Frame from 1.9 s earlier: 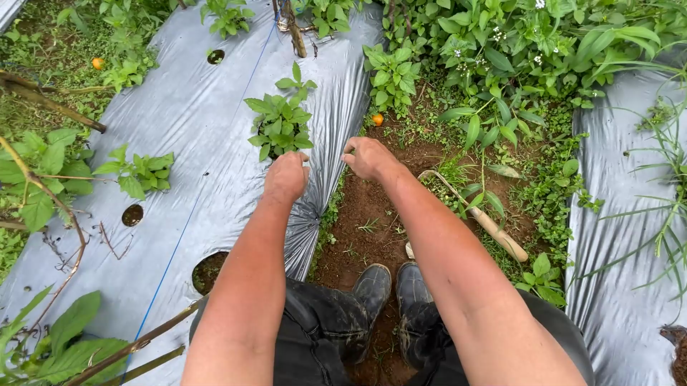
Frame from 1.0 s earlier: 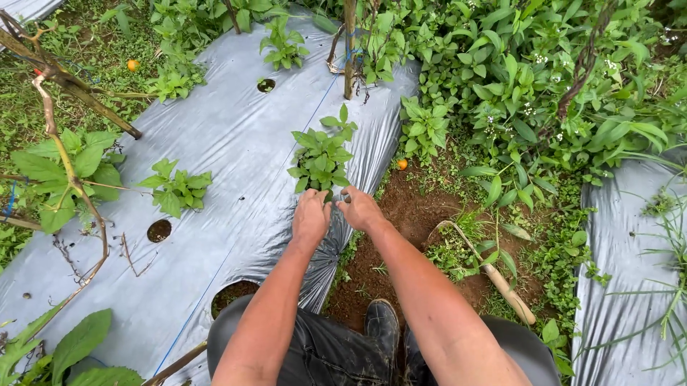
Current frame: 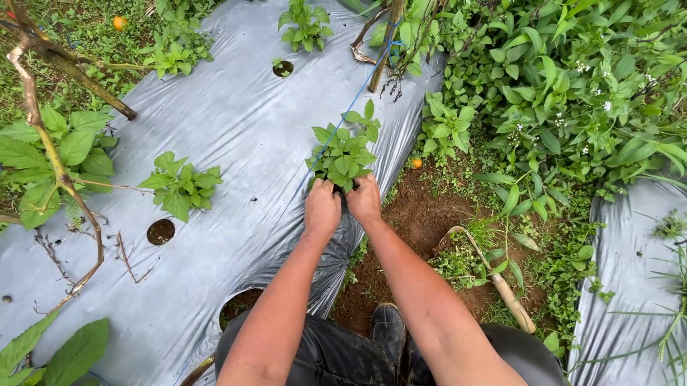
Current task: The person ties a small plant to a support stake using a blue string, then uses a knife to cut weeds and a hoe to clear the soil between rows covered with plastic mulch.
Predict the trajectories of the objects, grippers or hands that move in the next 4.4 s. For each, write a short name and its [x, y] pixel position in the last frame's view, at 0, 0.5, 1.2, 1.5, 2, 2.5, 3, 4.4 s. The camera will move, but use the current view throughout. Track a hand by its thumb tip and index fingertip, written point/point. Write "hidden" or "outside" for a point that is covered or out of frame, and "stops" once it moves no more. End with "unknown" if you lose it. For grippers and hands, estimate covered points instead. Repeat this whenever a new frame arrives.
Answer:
right hand: [348, 190]/[348, 190] [342, 185]/[345, 188] [340, 187]/[347, 190] [337, 186]/[342, 192] [338, 184]/[339, 193] [347, 179]/[348, 179] [355, 164]/[357, 163] [347, 176]/[348, 173]

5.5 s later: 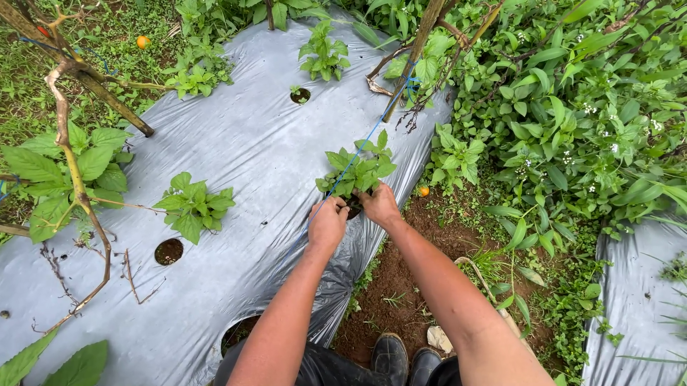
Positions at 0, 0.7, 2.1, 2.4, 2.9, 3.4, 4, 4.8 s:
leafy green weed clump: [356, 172] [355, 171] [367, 165] [367, 164] [367, 168] [350, 179] [361, 174] [380, 163]
left hand: [346, 208]/[343, 206] [344, 205]/[341, 204] [337, 203]/[333, 203] stops
right hand: [356, 201]/[355, 196] [357, 190]/[360, 186] [357, 188]/[358, 195] [367, 193]/[364, 189] [367, 186]/[368, 194] [347, 204]/[349, 193] [350, 197]/[353, 197] [372, 181]/[374, 180]

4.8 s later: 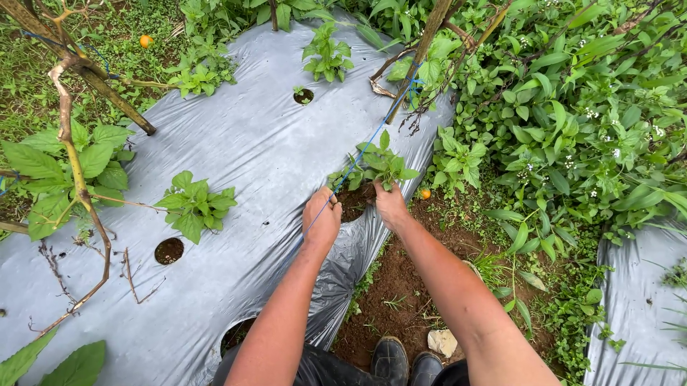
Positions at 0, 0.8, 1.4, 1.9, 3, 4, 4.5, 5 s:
leafy green weed clump: [382, 166] [355, 175] [353, 175] [369, 166] [347, 177] [375, 161] [340, 171] [361, 167]
left hand: [338, 206]/[334, 205] [337, 205]/[334, 205] [338, 202]/[333, 202] [337, 204]/[334, 205] [330, 203]/[324, 200] stops
right hand: [374, 184]/[376, 184] [350, 193]/[352, 177] [355, 196]/[358, 191] [355, 183]/[354, 182] [344, 198]/[343, 194] [360, 193]/[364, 187] [343, 188]/[342, 167] [361, 190]/[359, 181]

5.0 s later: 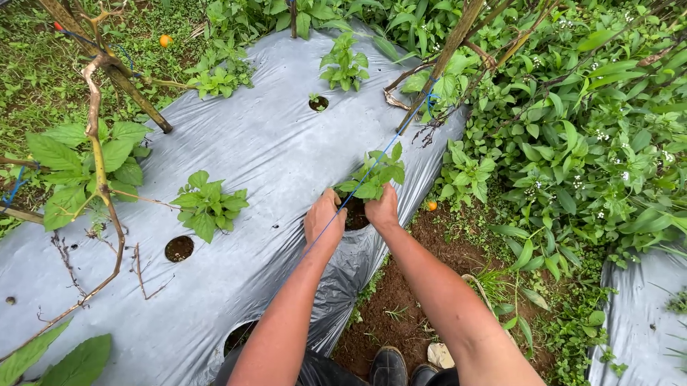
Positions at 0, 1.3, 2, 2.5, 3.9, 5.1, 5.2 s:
leafy green weed clump: [372, 177] [356, 185] [392, 173] [367, 181] [368, 204] [366, 192] [381, 180]
right hand: [371, 200]/[371, 191] [361, 201]/[356, 191] [380, 195]/[380, 187] [374, 197]/[375, 188] [383, 220]/[378, 218] [380, 209]/[377, 198] [379, 204]/[377, 198]

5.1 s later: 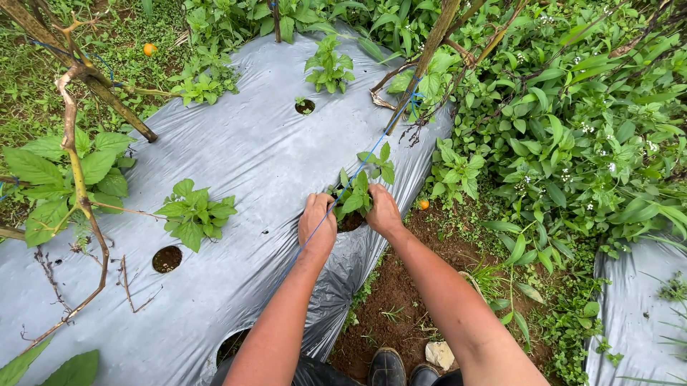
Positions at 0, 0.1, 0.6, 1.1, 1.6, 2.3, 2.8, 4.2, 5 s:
leafy green weed clump: [355, 192] [370, 180] [341, 187] [346, 185] [380, 173] [393, 161] [362, 179] [377, 171] [290, 191]
left hand: [329, 205]/[330, 204] [330, 206]/[332, 206] [332, 205]/[326, 205] [331, 205]/[329, 204] [330, 203]/[330, 206] [332, 202]/[335, 203] [334, 200]/[334, 199] [333, 200]/[334, 200] [280, 223]/[279, 219]
right hand: [370, 209]/[366, 198] [368, 204]/[366, 198] [345, 202]/[342, 189] [345, 197]/[344, 188] [376, 204]/[376, 204] [378, 176]/[382, 169] [367, 205]/[367, 190] [381, 194]/[373, 185] [301, 204]/[296, 189]

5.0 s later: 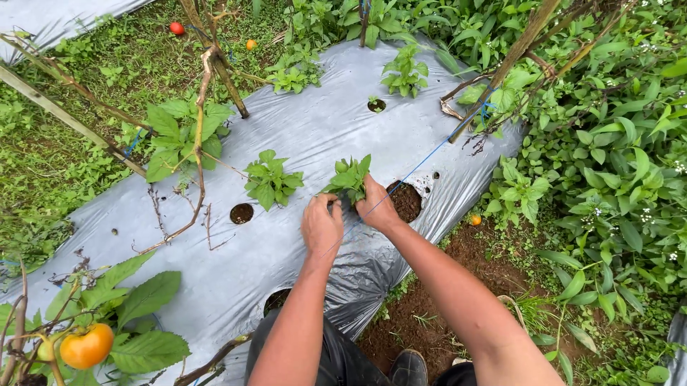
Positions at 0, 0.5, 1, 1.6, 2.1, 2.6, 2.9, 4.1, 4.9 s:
leafy green weed clump: [350, 178] [310, 177] [299, 176] [290, 171] [290, 171] [294, 171] [297, 169] [319, 156] [293, 163]
leafy green weed clump: [272, 179] [272, 179] [266, 176] [264, 172] [268, 171] [272, 170] [275, 168] [301, 156] [279, 166]
left hand: [336, 204]/[336, 201] [295, 199]/[282, 192] [288, 190]/[279, 182] [279, 181]/[281, 179] [280, 182]/[272, 183] [285, 187]/[280, 186] [279, 186]/[271, 181] [257, 189]/[254, 178] [258, 189]/[256, 180]
right hand: [358, 192]/[356, 177] [322, 192]/[319, 190] [306, 193]/[306, 188] [286, 187]/[287, 180] [290, 183]/[288, 173] [291, 185]/[291, 182] [295, 185]/[295, 178] [293, 170]/[297, 155] [288, 179]/[291, 180]

